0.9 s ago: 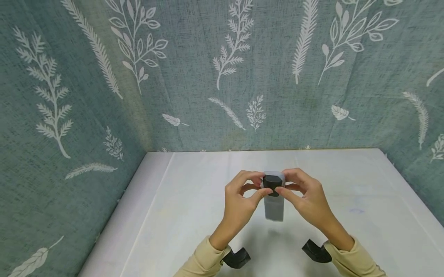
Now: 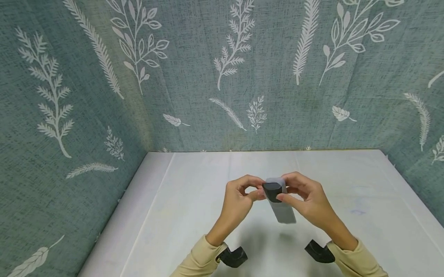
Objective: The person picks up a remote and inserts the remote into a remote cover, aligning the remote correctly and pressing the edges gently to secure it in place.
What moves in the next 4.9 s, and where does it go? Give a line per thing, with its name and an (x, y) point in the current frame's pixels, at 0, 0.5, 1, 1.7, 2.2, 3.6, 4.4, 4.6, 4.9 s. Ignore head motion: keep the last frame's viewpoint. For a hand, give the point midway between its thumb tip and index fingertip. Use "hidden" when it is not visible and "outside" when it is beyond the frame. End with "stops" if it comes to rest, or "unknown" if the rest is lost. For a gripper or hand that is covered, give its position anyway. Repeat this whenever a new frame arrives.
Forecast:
black remote control: (278, 200) (277, 201) (269, 200) (269, 200) (269, 200) (273, 186) (269, 189) (270, 187) (269, 184)
translucent silicone remote cover: (281, 203) (279, 205) (269, 205) (268, 204) (268, 203) (273, 185) (269, 189) (270, 187) (269, 184)
left hand: (260, 186) (259, 186) (256, 185) (256, 183) (258, 184) (261, 184) (257, 181) stops
right hand: (270, 189) (269, 190) (264, 190) (264, 194) (267, 190) (267, 187) (266, 201) (267, 203) (273, 194)

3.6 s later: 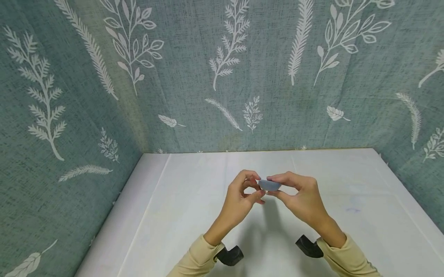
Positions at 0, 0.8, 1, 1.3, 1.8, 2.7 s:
right hand: (263, 187) (262, 201) (263, 203) (269, 194) (267, 177) (261, 181)

